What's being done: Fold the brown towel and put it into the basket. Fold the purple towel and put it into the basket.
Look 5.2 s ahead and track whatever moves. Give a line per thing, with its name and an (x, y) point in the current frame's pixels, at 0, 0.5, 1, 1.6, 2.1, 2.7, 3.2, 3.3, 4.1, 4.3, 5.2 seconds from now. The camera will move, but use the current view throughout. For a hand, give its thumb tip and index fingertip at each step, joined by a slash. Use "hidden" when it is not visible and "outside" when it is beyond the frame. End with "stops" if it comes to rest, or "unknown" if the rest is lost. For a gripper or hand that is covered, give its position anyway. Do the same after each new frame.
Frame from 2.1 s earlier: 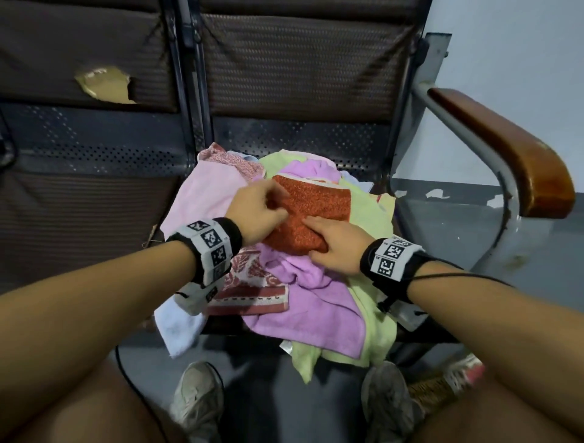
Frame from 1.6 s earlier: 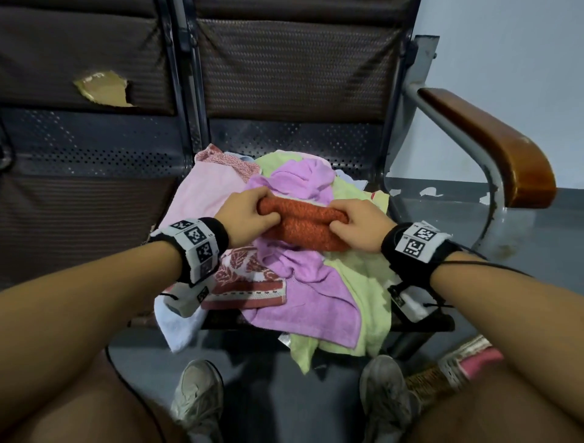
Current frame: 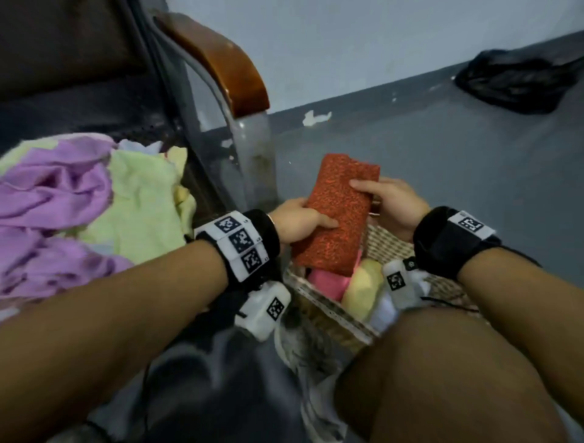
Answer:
rust-brown towel: (338, 214) (343, 260) (341, 264) (289, 280) hidden hidden hidden hidden hidden hidden hidden
purple towel: (50, 219) (50, 219) (50, 219) (50, 219) (45, 263) (37, 268) (2, 250) (17, 249) (10, 249) (11, 261) (16, 256)
right hand: (349, 184)/(345, 185) (344, 249)/(344, 251) (343, 230)/(348, 243) (78, 217)/(101, 223) (29, 260)/(41, 263) (30, 188)/(26, 188) (48, 210)/(51, 179) (61, 180)/(55, 167) (9, 167)/(27, 159) outside outside/(4, 174)

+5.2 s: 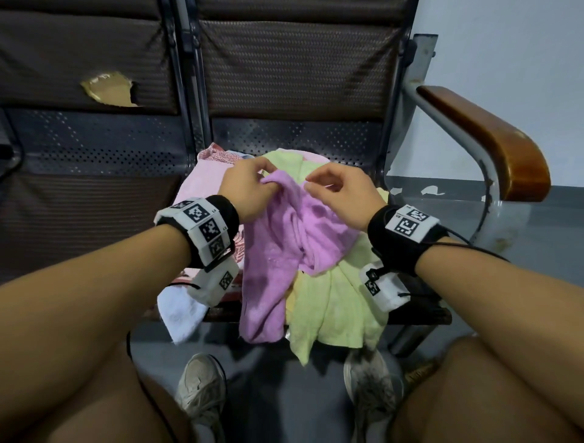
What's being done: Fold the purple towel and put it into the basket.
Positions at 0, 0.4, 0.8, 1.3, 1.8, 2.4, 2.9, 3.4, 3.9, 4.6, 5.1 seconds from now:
purple towel: (287, 237) (290, 240) (297, 228) (288, 216) (278, 208) (266, 199) (291, 205) (294, 209) (287, 212) (277, 198) (314, 135)
left hand: (276, 180)/(275, 186) (279, 178)/(266, 184) (254, 164)/(265, 152) (250, 153)/(263, 137) (223, 140)/(235, 125) (224, 147)/(235, 138) (199, 163)/(216, 145) (209, 157)/(223, 158) (206, 168)/(211, 162) (188, 147)/(203, 157) (188, 38)/(192, 15)
right hand: (306, 186)/(308, 182) (310, 179)/(310, 190) (329, 193)/(324, 185) (335, 221)/(318, 227) (325, 225)/(314, 228) (258, 205)/(298, 229) (344, 190)/(337, 194) (349, 211)/(348, 215) (343, 204)/(341, 207) (374, 178)/(359, 162) (433, 43)/(434, 79)

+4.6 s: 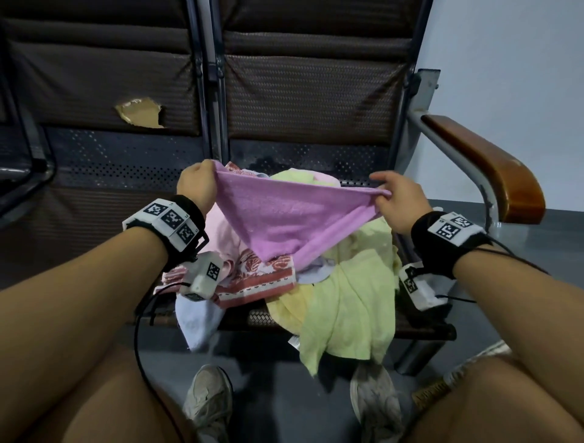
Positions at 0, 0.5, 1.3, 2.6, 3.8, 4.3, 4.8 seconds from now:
purple towel: (292, 215) (337, 154) (329, 173) (344, 93) (316, 238) (314, 235) (316, 253)
left hand: (213, 167)/(226, 175) (226, 79)/(231, 61) (273, 61)/(267, 72) (301, 31)/(310, 34) (282, 204)/(283, 207) (282, 259)/(290, 241) (286, 224)/(275, 232)
right hand: (381, 198)/(367, 183) (433, 87)/(435, 115) (372, 91)/(366, 101) (391, 48)/(389, 50) (347, 212)/(345, 207) (341, 272)/(336, 253) (346, 239)/(350, 248)

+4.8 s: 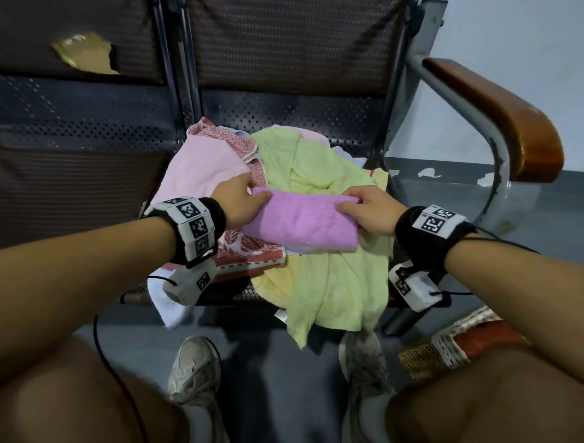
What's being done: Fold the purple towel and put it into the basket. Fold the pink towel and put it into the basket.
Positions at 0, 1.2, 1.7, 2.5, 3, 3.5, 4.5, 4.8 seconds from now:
purple towel: (304, 220) (411, 227) outside (541, 411) (581, 425) hidden hidden hidden
light pink striped towel: (201, 169) (201, 169) (201, 169) (201, 169) (201, 169) (201, 169) (229, 158) (271, 150)
red and white patterned towel: (248, 250) (248, 250) (248, 250) (248, 250) (248, 250) (248, 250) (272, 165) (305, 165)
left hand: (269, 188)/(257, 197) (372, 246)/(376, 225) (574, 388)/(544, 372) (531, 380)/(520, 380) (439, 249)/(440, 257) (274, 241)/(267, 237) (285, 182)/(271, 160) (281, 163)/(249, 126)
right hand: (337, 203)/(340, 214) (424, 172)/(411, 174) outside (556, 385)/(564, 399) (457, 254)/(445, 255) (301, 234)/(308, 213) (330, 116)/(335, 138) (364, 113)/(369, 139)

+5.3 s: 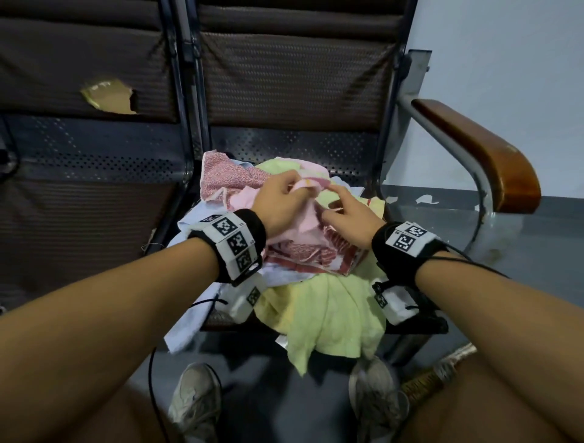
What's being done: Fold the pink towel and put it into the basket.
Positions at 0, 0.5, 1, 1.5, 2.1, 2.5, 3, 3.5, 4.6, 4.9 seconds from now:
light pink striped towel: (299, 219) (305, 223) (316, 229) (303, 233) (295, 220) (283, 227) (278, 222) (286, 205) (296, 199) (292, 177)
left hand: (315, 187)/(309, 196) (296, 216)/(282, 196) (302, 174)/(294, 176) (288, 165)/(305, 178) (251, 146)/(264, 157) (235, 168)/(239, 147) (226, 153)/(229, 154) (248, 140)/(254, 144) (225, 168)/(226, 154) (224, 97)/(218, 110)
right hand: (321, 213)/(322, 184) (346, 199)/(329, 200) (339, 206)/(330, 210) (305, 210)/(319, 225) (333, 213)/(337, 225) (318, 231)/(295, 231) (302, 240)/(296, 253) (309, 195)/(317, 216) (362, 176)/(370, 170) (396, 130)/(382, 138)

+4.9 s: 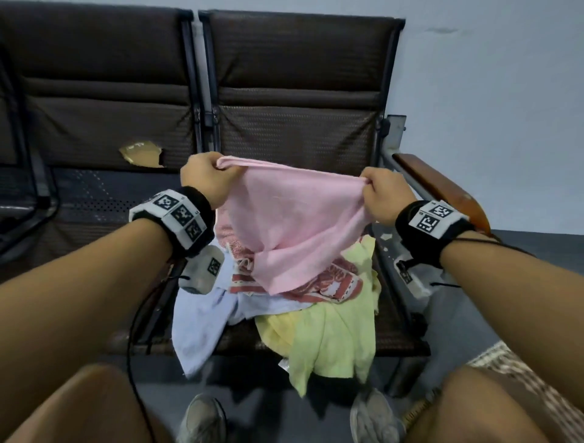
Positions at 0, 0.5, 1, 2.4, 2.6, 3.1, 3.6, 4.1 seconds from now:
light pink striped towel: (292, 219) (298, 201) (305, 235) (304, 263) (302, 283) (295, 257) (296, 263) (290, 262)
left hand: (240, 163)/(235, 172) (212, 91)/(214, 125) (327, 147)/(331, 167) (276, 267)/(280, 265) (272, 277)/(276, 277) (264, 231)/(263, 229) (282, 295)/(283, 261) (265, 248)/(264, 255)
right hand: (371, 184)/(361, 190) (368, 117)/(395, 135) (313, 141)/(309, 158) (329, 264)/(334, 275) (326, 280)/(330, 288) (316, 227)/(315, 227) (317, 284)/(313, 271) (311, 257)/(318, 260)

